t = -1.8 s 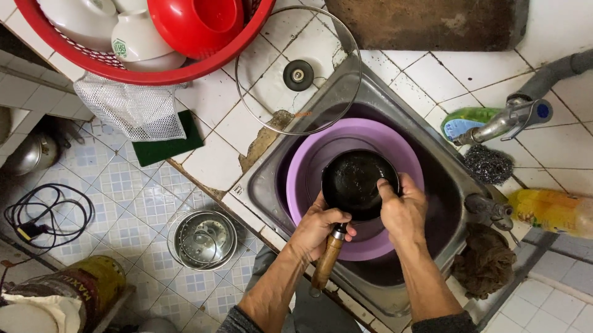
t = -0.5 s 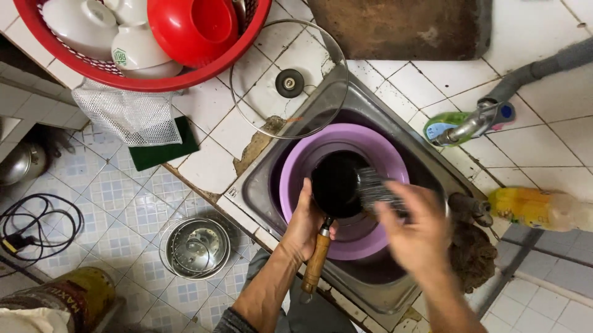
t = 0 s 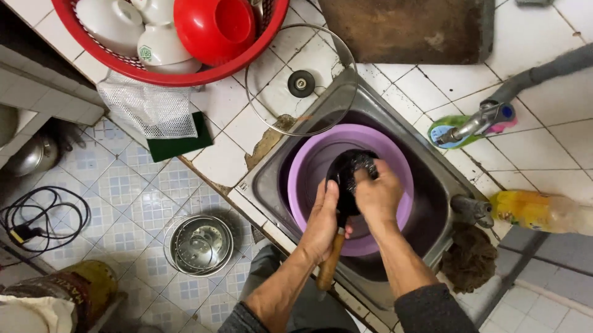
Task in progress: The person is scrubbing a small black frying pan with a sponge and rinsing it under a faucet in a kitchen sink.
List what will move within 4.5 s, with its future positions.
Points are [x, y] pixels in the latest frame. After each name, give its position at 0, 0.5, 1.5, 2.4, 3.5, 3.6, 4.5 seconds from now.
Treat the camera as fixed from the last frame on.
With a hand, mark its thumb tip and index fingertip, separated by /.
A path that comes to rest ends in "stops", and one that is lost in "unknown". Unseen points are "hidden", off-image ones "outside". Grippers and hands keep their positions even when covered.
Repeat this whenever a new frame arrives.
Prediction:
small black frying pan with wooden handle: [352, 182] [350, 178] [335, 183] [329, 185] [333, 186] [333, 181] [328, 188]
steel wool scrubber: [359, 170] [339, 184] [335, 195] [325, 164] [334, 167] [332, 162] [337, 192]
left hand: [334, 181]/[336, 177] [326, 179]/[340, 186] [304, 168]/[334, 186] [305, 176]/[334, 194] [306, 179]/[332, 194] [307, 178]/[334, 194] [291, 183]/[324, 194]
right hand: [357, 171]/[361, 164] [336, 186]/[333, 175] [339, 216]/[329, 192] [332, 166]/[322, 166] [338, 172]/[338, 159] [332, 169]/[333, 156] [338, 198]/[334, 179]

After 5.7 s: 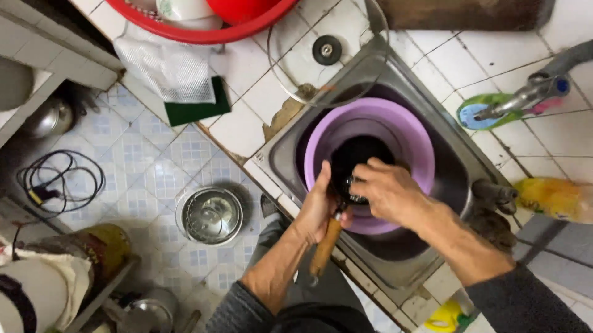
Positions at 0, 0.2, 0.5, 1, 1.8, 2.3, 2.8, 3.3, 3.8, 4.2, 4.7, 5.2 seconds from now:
small black frying pan with wooden handle: [359, 168] [361, 169] [376, 193] [440, 294] [463, 314] [454, 305] [453, 306] [452, 305] [453, 309] [452, 301] [453, 305] [453, 308]
steel wool scrubber: [355, 188] [345, 171] [368, 183] [434, 285] [431, 295] [443, 282] [442, 282] [426, 276] [444, 278] [423, 292] [419, 291] [426, 306]
left hand: [326, 158]/[357, 177] [327, 164]/[355, 186] [345, 179]/[366, 209] [430, 263]/[422, 297] [435, 329]/[436, 282] [434, 327]/[429, 277] [434, 327]/[428, 277] [430, 324]/[424, 276] [433, 328]/[425, 278] [423, 319]/[420, 274] [428, 325]/[421, 277] [431, 330]/[420, 281]
right hand: [374, 194]/[355, 195] [348, 177]/[344, 176] [369, 187]/[365, 180] [437, 295]/[442, 282] [425, 298]/[429, 301] [447, 292]/[447, 293] [444, 289]/[443, 290] [426, 283]/[425, 275] [448, 287]/[446, 295] [419, 297]/[423, 298] [421, 292]/[417, 288] [426, 310]/[429, 313]

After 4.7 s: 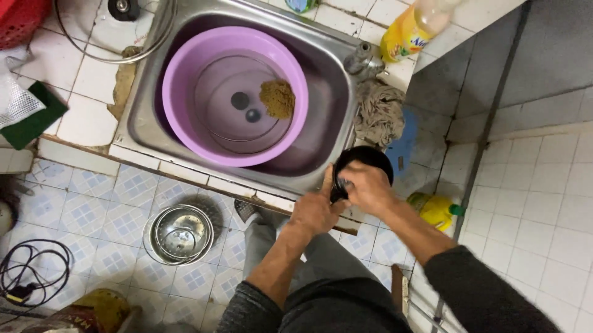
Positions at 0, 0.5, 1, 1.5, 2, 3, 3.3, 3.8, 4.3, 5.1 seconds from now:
small black frying pan with wooden handle: [363, 174] [365, 177] [364, 177] [359, 178] [362, 178] [363, 179] [368, 181] [362, 184] [358, 188] [349, 186]
steel wool scrubber: [344, 183] [359, 193] [347, 175] [365, 167] [347, 182] [346, 176] [347, 186] [339, 189] [361, 182] [375, 184]
left hand: [348, 204]/[329, 166] [352, 207]/[331, 171] [347, 204]/[329, 171] [349, 206]/[326, 172] [350, 208]/[328, 175] [351, 214]/[328, 183] [364, 219]/[330, 179] [357, 218]/[328, 182] [349, 216]/[325, 177] [333, 200]/[320, 195]
right hand: [346, 183]/[341, 181] [360, 197]/[363, 198] [349, 178]/[353, 181] [363, 175]/[366, 178] [346, 191]/[341, 178] [343, 182]/[347, 170] [349, 191]/[344, 181] [343, 189]/[340, 187] [357, 179]/[368, 169] [375, 195]/[374, 176]

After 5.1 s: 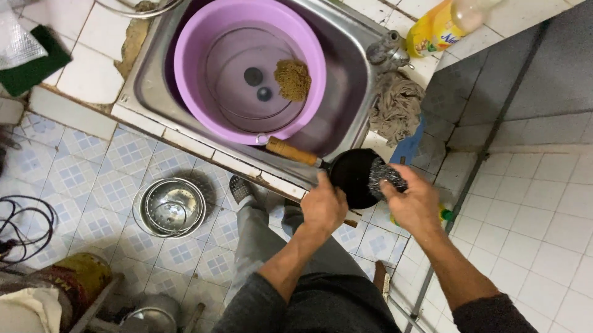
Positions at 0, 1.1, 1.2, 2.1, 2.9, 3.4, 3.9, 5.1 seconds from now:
steel wool scrubber: [385, 179] [353, 192] [353, 192] [346, 175] [367, 181] [366, 184] [359, 193] [354, 190]
left hand: [340, 190]/[327, 184] [340, 175]/[342, 150] [339, 175]/[339, 151] [326, 186]/[328, 175] [328, 181]/[328, 172] [336, 201]/[338, 155] [344, 198]/[341, 163] [347, 207]/[337, 170]
right hand: [384, 190]/[385, 171] [347, 197]/[347, 187] [350, 196]/[349, 178] [346, 180]/[349, 165] [369, 182]/[367, 184] [368, 191]/[362, 173] [364, 207]/[364, 189] [351, 196]/[350, 185]

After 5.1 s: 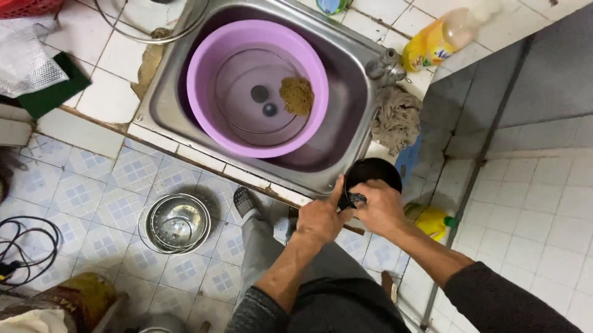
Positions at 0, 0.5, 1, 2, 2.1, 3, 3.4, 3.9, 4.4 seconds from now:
small black frying pan with wooden handle: [372, 184] [364, 185] [327, 159] [313, 141] [315, 148] [297, 108] [284, 45] [276, 25] [278, 21]
steel wool scrubber: [358, 198] [401, 177] [387, 142] hidden hidden [316, 138] stops
left hand: [352, 214]/[341, 179] [352, 214]/[330, 180] [320, 188]/[290, 159] [294, 170]/[279, 164] [293, 173]/[278, 167] [290, 139]/[285, 148] [280, 77]/[279, 101] [274, 56]/[272, 76] [276, 54]/[273, 70]
right hand: [356, 204]/[354, 193] [398, 187]/[409, 166] [388, 140]/[401, 124] [369, 161]/[375, 149] [374, 166]/[379, 155] [364, 35]/[375, 14] outside outside outside

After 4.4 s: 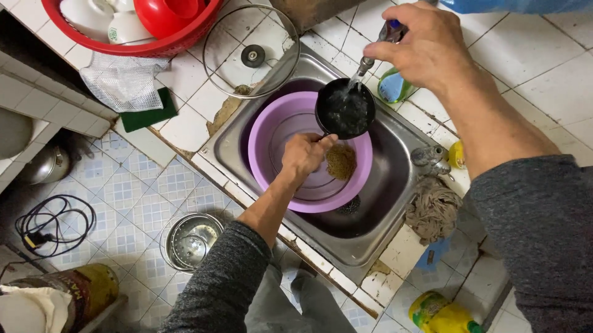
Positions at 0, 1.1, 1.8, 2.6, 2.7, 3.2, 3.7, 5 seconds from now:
small black frying pan with wooden handle: [345, 109] [398, 158] [406, 162] [394, 142] [373, 137] [309, 143] [310, 142] [321, 147]
yellow-brown mesh sponge: [340, 161] [340, 161] [340, 161] [340, 161] [340, 161] [343, 158] [329, 173] [323, 145]
left hand: [337, 135]/[330, 144] [386, 176]/[380, 179] [403, 167]/[394, 166] [363, 178]/[364, 169] [350, 172]/[352, 172] [297, 173]/[299, 173] [300, 169]/[296, 162] [312, 173]/[313, 173]
right hand: [364, 51]/[384, 16] [417, 151]/[418, 148] [429, 164]/[432, 149] [404, 151]/[411, 152] [392, 141]/[392, 149] [331, 184]/[331, 171] [328, 182]/[323, 175] [324, 148]/[322, 140]

